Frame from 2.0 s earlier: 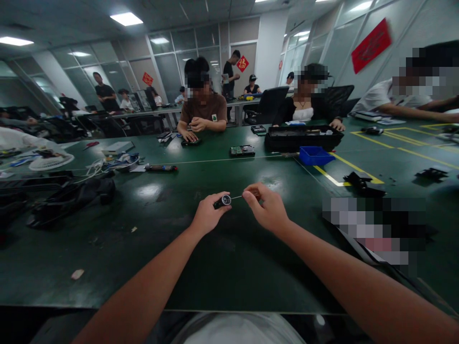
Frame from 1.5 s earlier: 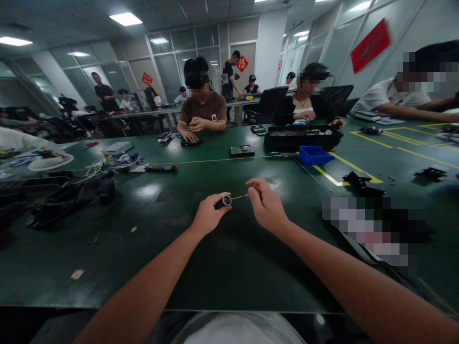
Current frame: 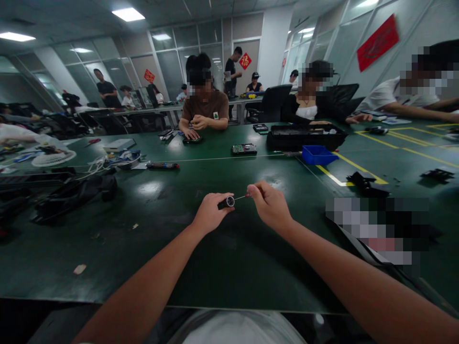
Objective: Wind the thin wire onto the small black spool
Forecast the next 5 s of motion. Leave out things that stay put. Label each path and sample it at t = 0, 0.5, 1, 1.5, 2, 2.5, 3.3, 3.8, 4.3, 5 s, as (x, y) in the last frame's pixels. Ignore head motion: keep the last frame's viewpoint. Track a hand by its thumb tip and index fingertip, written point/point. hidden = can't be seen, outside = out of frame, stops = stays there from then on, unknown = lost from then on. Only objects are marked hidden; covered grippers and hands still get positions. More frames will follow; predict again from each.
right hand: (248, 187)/(248, 194) (253, 187)/(250, 185) (258, 178)/(255, 185) (255, 180)/(252, 185) (252, 187)/(248, 188) (254, 185)/(248, 190) (259, 178)/(255, 183) (253, 182)/(251, 186) (254, 180)/(252, 186) (252, 190)/(248, 190)

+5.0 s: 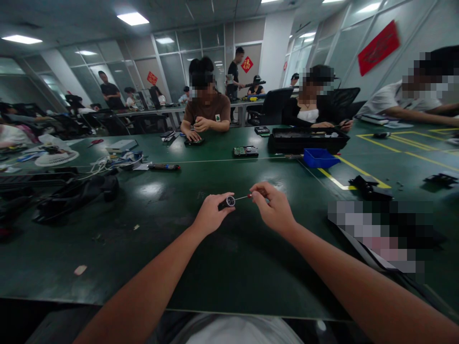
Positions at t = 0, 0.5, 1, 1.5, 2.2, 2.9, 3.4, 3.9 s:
thin metal tool with red handle: (248, 196) (248, 196) (246, 196) (246, 193) (248, 192) (247, 197) (251, 191) (257, 184)
right hand: (253, 192)/(249, 192) (253, 190)/(249, 187) (253, 190)/(248, 186) (251, 187)/(249, 189) (257, 182)/(253, 187) (253, 188)/(250, 194) (262, 178)/(259, 185) (268, 177)/(263, 181)

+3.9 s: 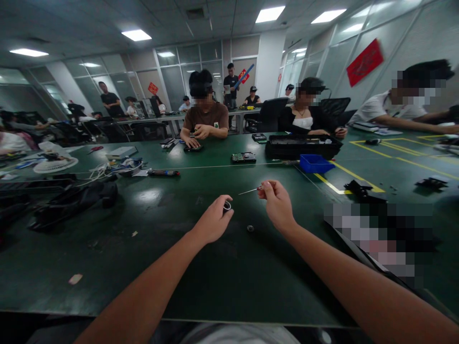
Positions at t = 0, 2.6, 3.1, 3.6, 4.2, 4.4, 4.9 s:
small black cylindrical spool with silver rim: (226, 206) hidden hidden (99, 209) (224, 200) (226, 206) (225, 206)
thin metal tool with red handle: (255, 189) (246, 199) (245, 200) (245, 201) (255, 209) (254, 200) (247, 198)
right hand: (265, 182)/(261, 186) (251, 192)/(248, 196) (250, 193)/(247, 196) (248, 194)/(246, 197) (253, 192)/(255, 203) (259, 189)/(255, 194) (253, 195)/(250, 193)

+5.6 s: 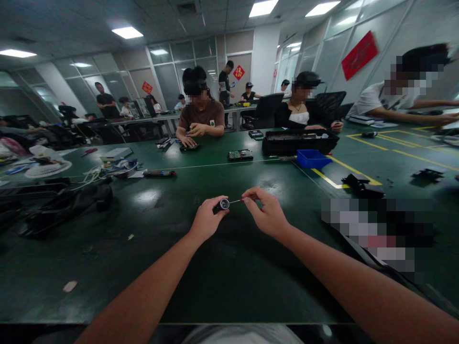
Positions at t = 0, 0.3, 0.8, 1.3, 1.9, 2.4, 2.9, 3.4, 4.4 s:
thin metal tool with red handle: (242, 200) (242, 199) (246, 196) (244, 196) (243, 196) (246, 193) (244, 197) (244, 197) (251, 196)
left hand: (226, 210)/(227, 198) (227, 211)/(229, 198) (227, 211)/(231, 199) (227, 210)/(228, 197) (225, 209)/(226, 197) (226, 210)/(229, 197) (226, 213)/(231, 201) (225, 212)/(227, 202) (226, 211)/(224, 208)
right hand: (245, 198)/(242, 199) (248, 193)/(242, 195) (255, 181)/(251, 190) (249, 188)/(247, 194) (248, 190)/(246, 190) (254, 183)/(252, 188) (249, 188)/(246, 193) (249, 191)/(246, 193) (243, 197)/(241, 194)

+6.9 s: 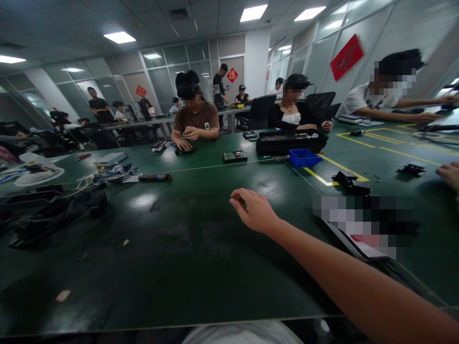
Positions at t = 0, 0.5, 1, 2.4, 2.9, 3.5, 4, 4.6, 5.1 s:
thin metal tool with red handle: (240, 200) (242, 200) (241, 200) hidden hidden (240, 189) (240, 196) (239, 198) (240, 202)

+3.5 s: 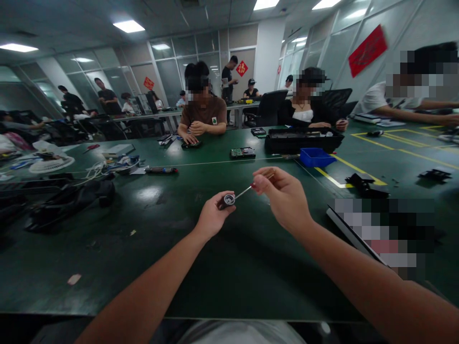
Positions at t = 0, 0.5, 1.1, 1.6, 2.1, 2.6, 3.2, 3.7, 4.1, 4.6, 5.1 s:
thin metal tool with red handle: (252, 185) (250, 193) (248, 195) (249, 199) (246, 196) (249, 194) (247, 197) (247, 199) (248, 194) (249, 193) (248, 197)
right hand: (254, 181)/(252, 179) (255, 187)/(253, 189) (252, 189)/(251, 191) (257, 192)/(251, 194) (252, 191)/(250, 191) (259, 184)/(256, 189) (251, 191)/(251, 197) (253, 192)/(247, 188) (256, 188)/(252, 190) (260, 184)/(256, 189) (255, 189)/(252, 193)

